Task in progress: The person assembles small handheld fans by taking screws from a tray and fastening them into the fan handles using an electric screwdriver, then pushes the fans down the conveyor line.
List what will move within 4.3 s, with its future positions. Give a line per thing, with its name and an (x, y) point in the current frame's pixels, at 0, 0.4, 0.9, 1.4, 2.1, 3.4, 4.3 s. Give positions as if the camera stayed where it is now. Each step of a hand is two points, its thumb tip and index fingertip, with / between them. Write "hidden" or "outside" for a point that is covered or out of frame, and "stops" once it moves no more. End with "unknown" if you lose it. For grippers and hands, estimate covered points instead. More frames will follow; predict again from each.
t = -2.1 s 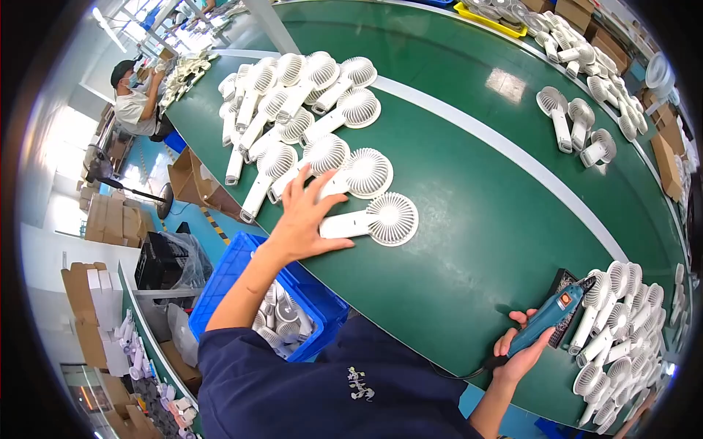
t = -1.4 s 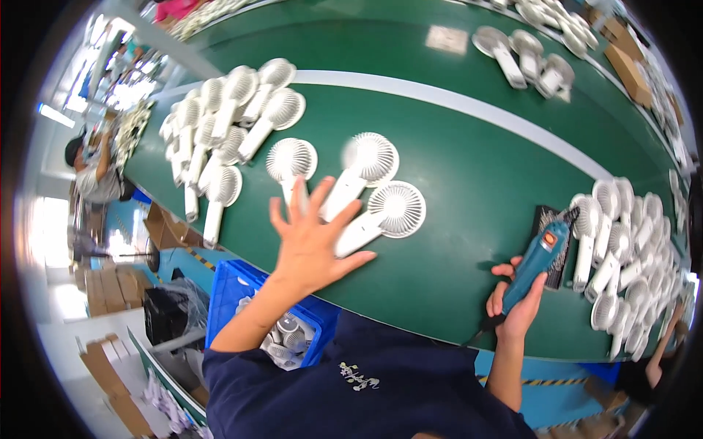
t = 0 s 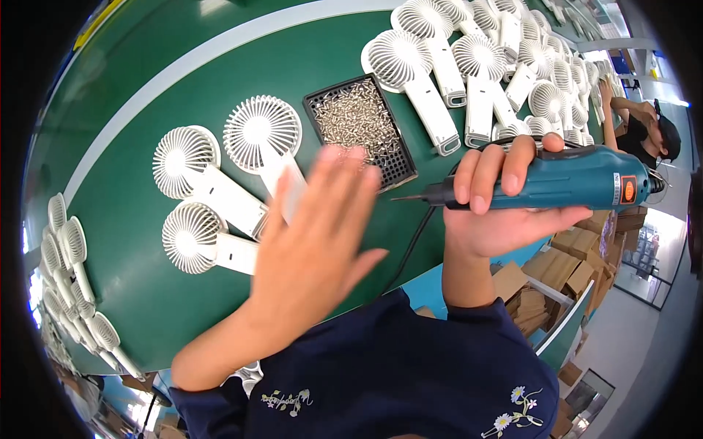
teal electric screwdriver: (549, 181) (561, 188) (534, 172) (534, 193) (521, 230) (501, 269) (542, 208)
left hand: (372, 253)/(365, 172) (386, 277)/(389, 207) (299, 241)/(301, 184) (303, 250)/(300, 216) (339, 265)/(333, 254) (308, 234)/(307, 202) (315, 246)/(321, 210)
right hand: (590, 223)/(556, 127) (605, 223)/(586, 139) (587, 229)/(530, 101) (603, 240)/(557, 118) (601, 261)/(550, 155) (568, 334)/(506, 202) (601, 261)/(560, 143)

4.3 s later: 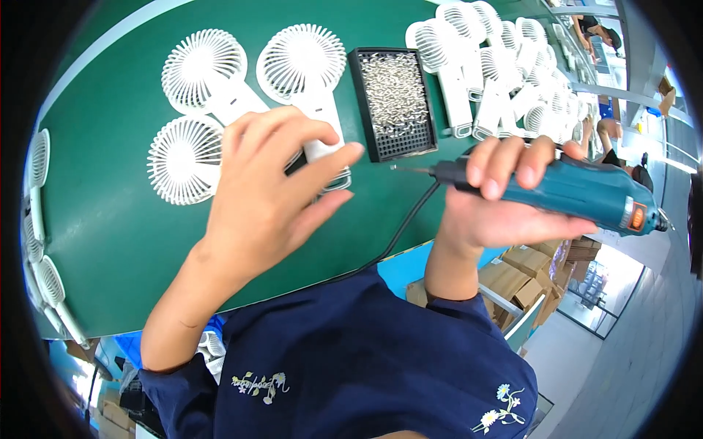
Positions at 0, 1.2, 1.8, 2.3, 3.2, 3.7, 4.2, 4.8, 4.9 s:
teal electric screwdriver: (555, 190) (537, 198) (525, 244) (503, 230) (550, 150) (548, 189) (541, 184) (534, 171) (535, 174)
left hand: (323, 197)/(350, 153) (343, 218)/(346, 205) (311, 191)/(330, 132) (313, 191)/(326, 137) (305, 199)/(324, 127) (350, 209)/(358, 180) (341, 206)/(345, 192) (351, 216)/(347, 200) (347, 210)/(343, 195)
right hand: (593, 242)/(580, 141) (599, 235)/(571, 134) (571, 298)/(554, 149) (546, 302)/(494, 138) (573, 210)/(553, 103) (612, 232)/(585, 131) (600, 220)/(572, 116) (588, 197)/(567, 127) (587, 201)/(565, 123)

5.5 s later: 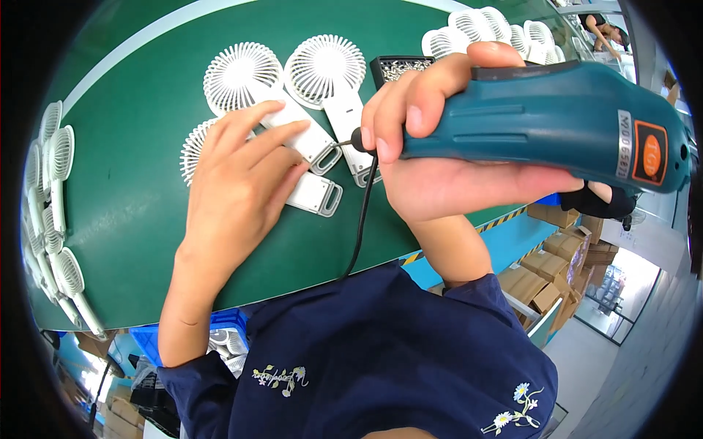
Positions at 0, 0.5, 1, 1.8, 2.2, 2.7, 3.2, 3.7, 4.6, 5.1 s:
teal electric screwdriver: (533, 121) (504, 86) (494, 107) (524, 167) (512, 157) (512, 180) (488, 130) (554, 184) (571, 170) (549, 180)
left hand: (292, 165)/(284, 162) (299, 168)/(292, 163) (303, 168)/(295, 168) (311, 185)/(303, 175) (313, 188)/(306, 176) (310, 182)/(307, 142) (314, 181)/(311, 143) (314, 179)/(313, 142) (305, 175)/(312, 142) (359, 218)/(353, 206)
right hand: (576, 220)/(490, 25) (575, 163)/(457, 4) (570, 202)/(442, 23) (621, 236)/(564, 47) (613, 228)/(527, 28) (574, 272)/(513, 58) (559, 227)/(423, 28) (611, 252)/(581, 97) (598, 217)/(573, 123) (607, 216)/(567, 120)

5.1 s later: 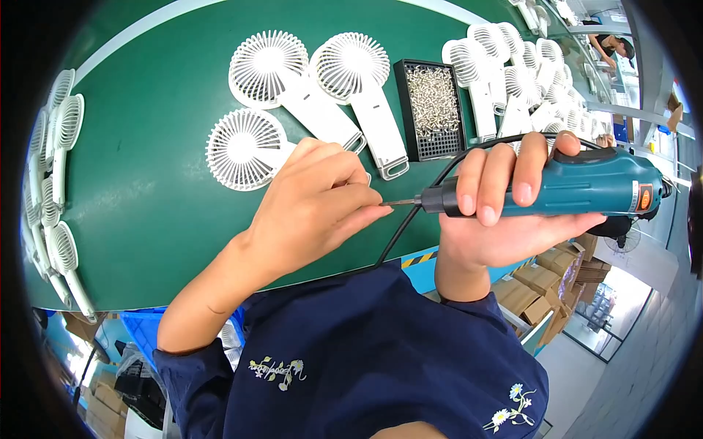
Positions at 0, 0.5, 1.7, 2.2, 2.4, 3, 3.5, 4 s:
teal electric screwdriver: (555, 187) (533, 197) (520, 185) (563, 164) (563, 154) (568, 174) (543, 189) (535, 199)
left hand: (371, 214)/(367, 201) (328, 206)/(341, 165) (332, 201)/(336, 171) (330, 201)/(345, 181) (327, 199)/(345, 175) (327, 202)/(342, 177) (353, 217)/(365, 191) (354, 214)/(359, 201)
right hand: (606, 222)/(574, 132) (578, 264)/(536, 122) (558, 273)/(460, 127) (595, 217)/(570, 120) (590, 207)/(559, 113) (598, 231)/(586, 129) (606, 224)/(575, 128) (604, 238)/(568, 127)

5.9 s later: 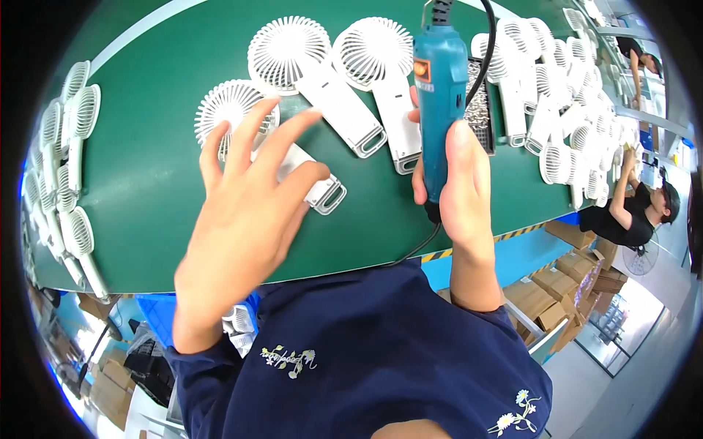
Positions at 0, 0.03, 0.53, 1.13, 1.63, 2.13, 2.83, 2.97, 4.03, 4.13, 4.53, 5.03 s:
teal electric screwdriver: (440, 115) (439, 116) (425, 122) (428, 112) (449, 138) (415, 162) (385, 156) (386, 155) (343, 126) (340, 125) (356, 131) (585, 209)
white handheld fan: (388, 88) (388, 88) (388, 88) (388, 88) (372, 28) hidden hidden hidden hidden hidden hidden hidden
white handheld fan: (314, 82) (314, 82) (314, 82) (314, 60) outside hidden hidden hidden hidden hidden hidden hidden
white handheld fan: (266, 143) (269, 140) (276, 127) (272, 104) (253, 38) hidden hidden hidden hidden hidden hidden hidden
white handheld fan: hidden hidden hidden hidden (74, 137) (74, 137) (105, 69) (104, 69) (283, 110) (283, 110) (299, 117) (323, 79)
white handheld fan: hidden hidden hidden hidden (65, 103) (65, 103) (79, 89) (79, 87) (219, 105) (219, 105) (251, 69) (256, 70)
white handheld fan: hidden hidden hidden hidden (83, 256) (83, 256) (83, 256) (83, 256) (116, 212) (146, 169) (188, 129) (280, 123)
left hand: (297, 206)/(322, 167) (292, 210)/(316, 164) (323, 216)/(314, 145) (310, 216)/(326, 139) (358, 129)/(364, 67) (278, 2)/outside (113, 86)/(92, 101) (116, 86)/(95, 97) (140, 227)/(108, 223) (186, 190)/(134, 182) (287, 211)/(292, 126) (317, 174)/(340, 120)
right hand: (473, 118)/(419, 105) (461, 122)/(411, 108) (448, 127)/(399, 131) (449, 118)/(403, 122) (470, 143)/(416, 126) (438, 162)/(386, 149) (398, 160)/(368, 139) (400, 158)/(370, 138) (356, 130)/(324, 133) (352, 127)/(324, 135) (373, 130)/(335, 129) (611, 255)/(605, 172)

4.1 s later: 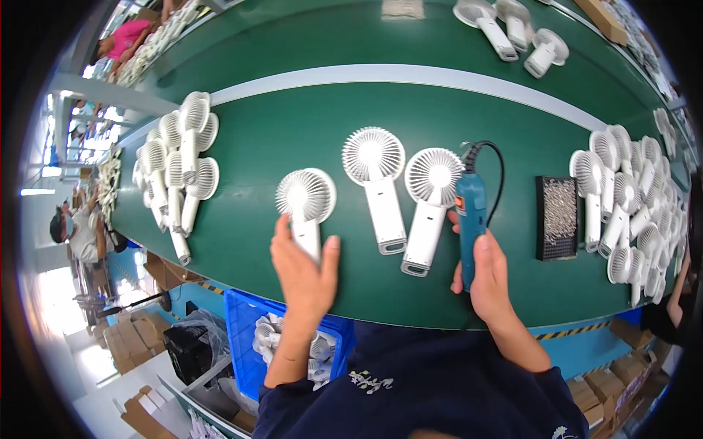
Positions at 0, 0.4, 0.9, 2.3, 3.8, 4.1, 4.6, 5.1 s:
teal electric screwdriver: (471, 227) (481, 233) (629, 309) (622, 302) (622, 284) (625, 292) (634, 279) (622, 292)
white handheld fan: (431, 203) (443, 214) (464, 187) (516, 197) stops
white handheld fan: (378, 181) (408, 162) (420, 169) (478, 186) stops
white handheld fan: (305, 214) (364, 205) (444, 224) stops
left hand: (334, 241)/(284, 217) (418, 282)/(440, 222) (445, 259)/(473, 225) (508, 287)/(523, 271) (498, 262)/(524, 236) (496, 261)/(525, 233) (493, 259)/(524, 232) (509, 277)/(514, 272)
right hand: (482, 233)/(457, 230) (494, 237)/(464, 227) (641, 347)/(650, 277) (650, 336)/(647, 275) (630, 340)/(633, 239) (634, 346)/(644, 247) (637, 329)/(644, 239) (649, 328)/(643, 253)

